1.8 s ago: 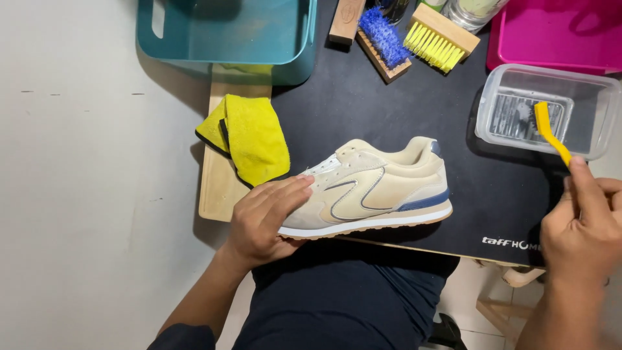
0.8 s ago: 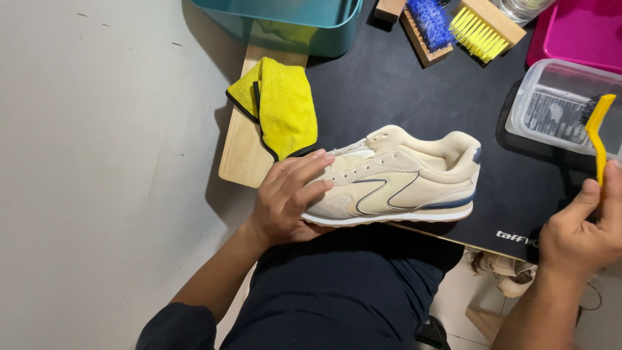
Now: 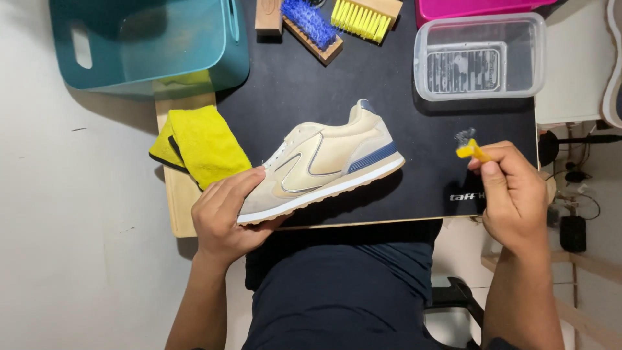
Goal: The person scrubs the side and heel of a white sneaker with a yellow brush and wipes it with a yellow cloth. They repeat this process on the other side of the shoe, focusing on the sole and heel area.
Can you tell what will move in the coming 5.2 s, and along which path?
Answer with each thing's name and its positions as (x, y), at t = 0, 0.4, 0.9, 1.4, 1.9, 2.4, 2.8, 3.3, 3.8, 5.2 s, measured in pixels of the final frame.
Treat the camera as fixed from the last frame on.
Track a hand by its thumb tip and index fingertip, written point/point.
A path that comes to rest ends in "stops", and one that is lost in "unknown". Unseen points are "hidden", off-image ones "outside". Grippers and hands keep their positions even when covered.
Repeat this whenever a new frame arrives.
white sneaker with navy heel: (321, 167) (324, 165) (329, 164) (326, 164) (323, 162) (326, 162) (328, 162) (332, 164) (333, 164) (336, 168)
yellow long-handled brush: (480, 156) (457, 168) (408, 171) (398, 165) (336, 187) (421, 161) (445, 152) (442, 152) (448, 151) (441, 167)
left hand: (291, 212)/(262, 175) (288, 208)/(266, 174) (291, 207)/(269, 173) (291, 209)/(270, 176) (293, 210)/(270, 177) (291, 211)/(271, 175) (295, 209)/(273, 175) (298, 205)/(279, 173) (297, 205)/(277, 170) (300, 208)/(283, 174)
right hand: (489, 160)/(473, 166) (479, 146)/(487, 181) (440, 129)/(451, 172) (421, 120)/(431, 160) (348, 144)/(375, 180) (447, 119)/(457, 163) (466, 116)/(488, 153) (460, 119)/(481, 153) (469, 114)/(487, 151) (459, 130)/(482, 168)

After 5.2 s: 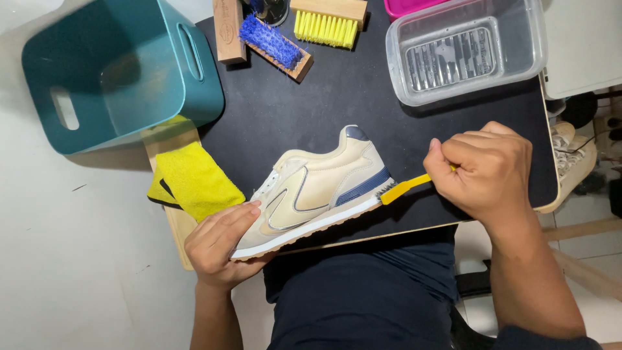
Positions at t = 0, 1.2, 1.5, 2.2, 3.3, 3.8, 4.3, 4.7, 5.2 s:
white sneaker with navy heel: (314, 195) (317, 205) (315, 205) (302, 208) (305, 212) (303, 211) (307, 210) stops
yellow long-handled brush: (426, 179) (425, 199) (416, 209) (315, 249) (347, 241) (323, 258) (405, 225) (431, 199) (432, 195)
left hand: (281, 243)/(258, 212) (282, 251)/(261, 217) (281, 253)/(261, 217) (276, 256)/(254, 222) (274, 258)/(255, 222) (277, 255)/(255, 222) stops
right hand: (441, 136)/(470, 177) (432, 152)/(464, 191) (436, 159)/(464, 204) (338, 192)/(364, 225) (386, 182)/(402, 227) (355, 197)/(377, 242) (432, 168)/(454, 216) (459, 145)/(479, 191) (443, 148)/(476, 181)

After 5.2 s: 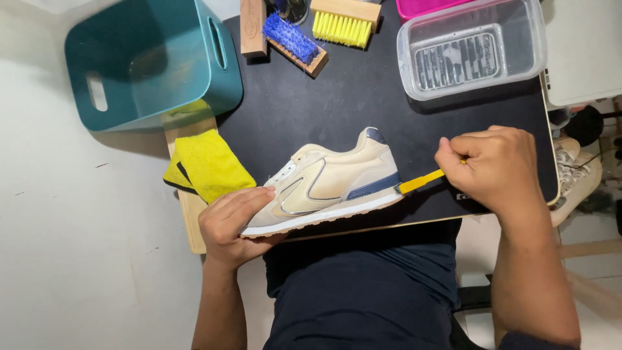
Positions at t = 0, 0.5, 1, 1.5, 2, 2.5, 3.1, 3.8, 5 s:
white sneaker with navy heel: (323, 185) (322, 186) (307, 196) (307, 196) (309, 197) (317, 185) (318, 191) (322, 187) (320, 204)
yellow long-handled brush: (437, 174) (462, 165) (463, 153) (455, 175) stops
yellow cloth: (207, 166) (207, 166) (207, 168) (230, 318) (460, 191) (361, 217) (376, 216) (312, 231) (416, 205)
left hand: (290, 227)/(272, 195) (291, 228)/(266, 192) (218, 187)/(193, 174) outside (272, 249)/(228, 208) (283, 226)/(261, 196) (285, 227)/(260, 199) (282, 228)/(260, 201) (284, 250)/(258, 225)
right hand: (450, 137)/(480, 168) (467, 131)/(500, 175) (468, 156)/(473, 151) outside/(348, 299) (473, 205)/(491, 188) (304, 238)/(319, 219) (371, 232)/(370, 219) (265, 266)/(260, 254) (426, 199)/(421, 200)

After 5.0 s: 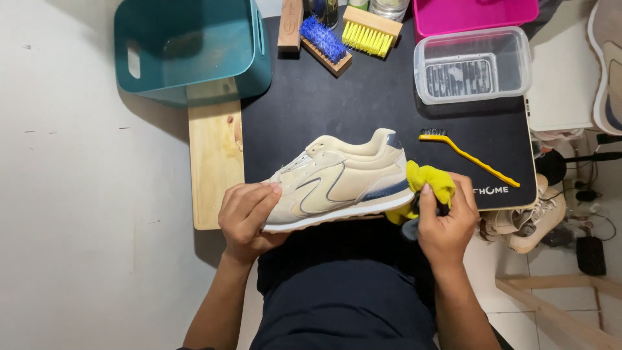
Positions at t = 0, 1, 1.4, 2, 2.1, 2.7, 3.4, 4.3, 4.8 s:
white sneaker with navy heel: (338, 183) (207, 199) (202, 201) (336, 144) (335, 134) (328, 108) (345, 137) (364, 140) (405, 131)
yellow long-handled brush: (468, 157) (468, 157) (468, 157) (468, 157) (471, 155) (494, 55) (478, 60) (571, 96) (514, 161)
yellow cloth: (424, 189) (371, 148) (316, 50) (310, 58) stops
left hand: (304, 218)/(282, 193) (254, 242)/(135, 204) (262, 245)/(130, 211) (357, 190)/(314, 67) (347, 196)/(309, 53) (324, 163)/(292, 30) (344, 158)/(334, 55) (363, 200)/(347, 69) (418, 180)/(434, 67)
right hand: (435, 181)/(429, 184) (406, 133)/(371, 119) (319, 71)/(361, 21) (438, 164)/(450, 142) (466, 160)/(477, 142) (501, 63)/(504, 59) (486, 62)/(489, 66) (538, 72)/(571, 117) (548, 109)/(564, 154)

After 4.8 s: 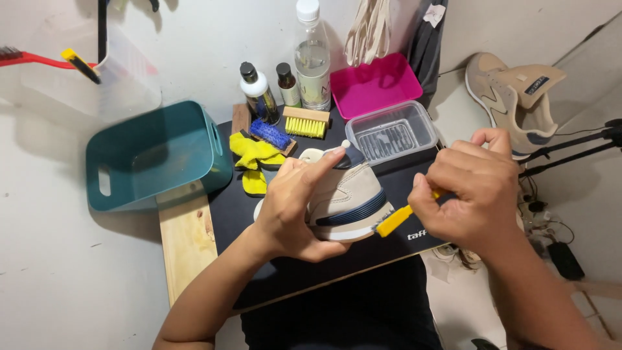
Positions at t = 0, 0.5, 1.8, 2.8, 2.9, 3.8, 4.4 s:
white sneaker with navy heel: (340, 197) (352, 202) (352, 198) (350, 193) (349, 191) (328, 192) (263, 207)
yellow long-handled brush: (408, 210) (418, 211) (366, 242) (405, 202) (415, 180) (394, 192) (326, 203)
left hand: (356, 235)/(339, 155) (368, 248)/(353, 162) (370, 233)/(362, 163) (365, 233)/(341, 150) (360, 228)/(338, 147) (334, 225)/(308, 152) (284, 228)/(209, 174)
right hand: (423, 168)/(443, 197) (424, 168)/(450, 197) (399, 201)/(419, 242) (428, 154)/(446, 190) (438, 140)/(454, 174) (393, 156)/(423, 182) (326, 174)/(355, 202)

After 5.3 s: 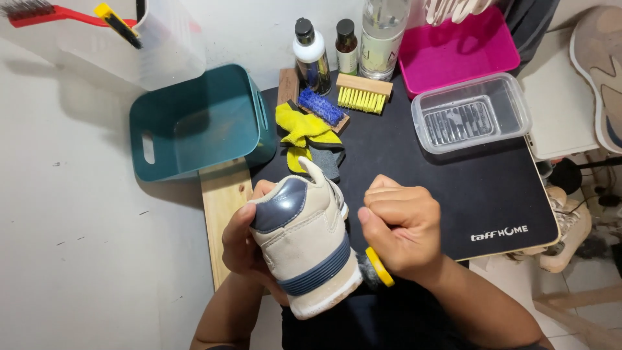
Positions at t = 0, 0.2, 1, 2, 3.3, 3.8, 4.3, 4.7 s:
white sneaker with navy heel: (303, 238) (301, 236) (304, 245) (323, 262) (352, 280) (348, 283) (345, 280) (341, 274)
yellow long-handled brush: (376, 262) (374, 254) (374, 259) (388, 268) (425, 292) (422, 314) (404, 281) (413, 312)
left hand: (314, 268)/(254, 196) (310, 268)/(254, 195) (291, 300)/(252, 213) (322, 287)/(291, 235) (350, 315)/(333, 261) (339, 313)/(331, 265) (324, 287)/(321, 264) (321, 292)/(311, 256)
right hand: (357, 205)/(385, 247) (361, 201)/(386, 243) (362, 206)/(393, 238) (377, 212)/(408, 252) (410, 255)/(444, 290) (418, 248)/(457, 302) (394, 227)/(424, 267) (393, 245)/(422, 289)

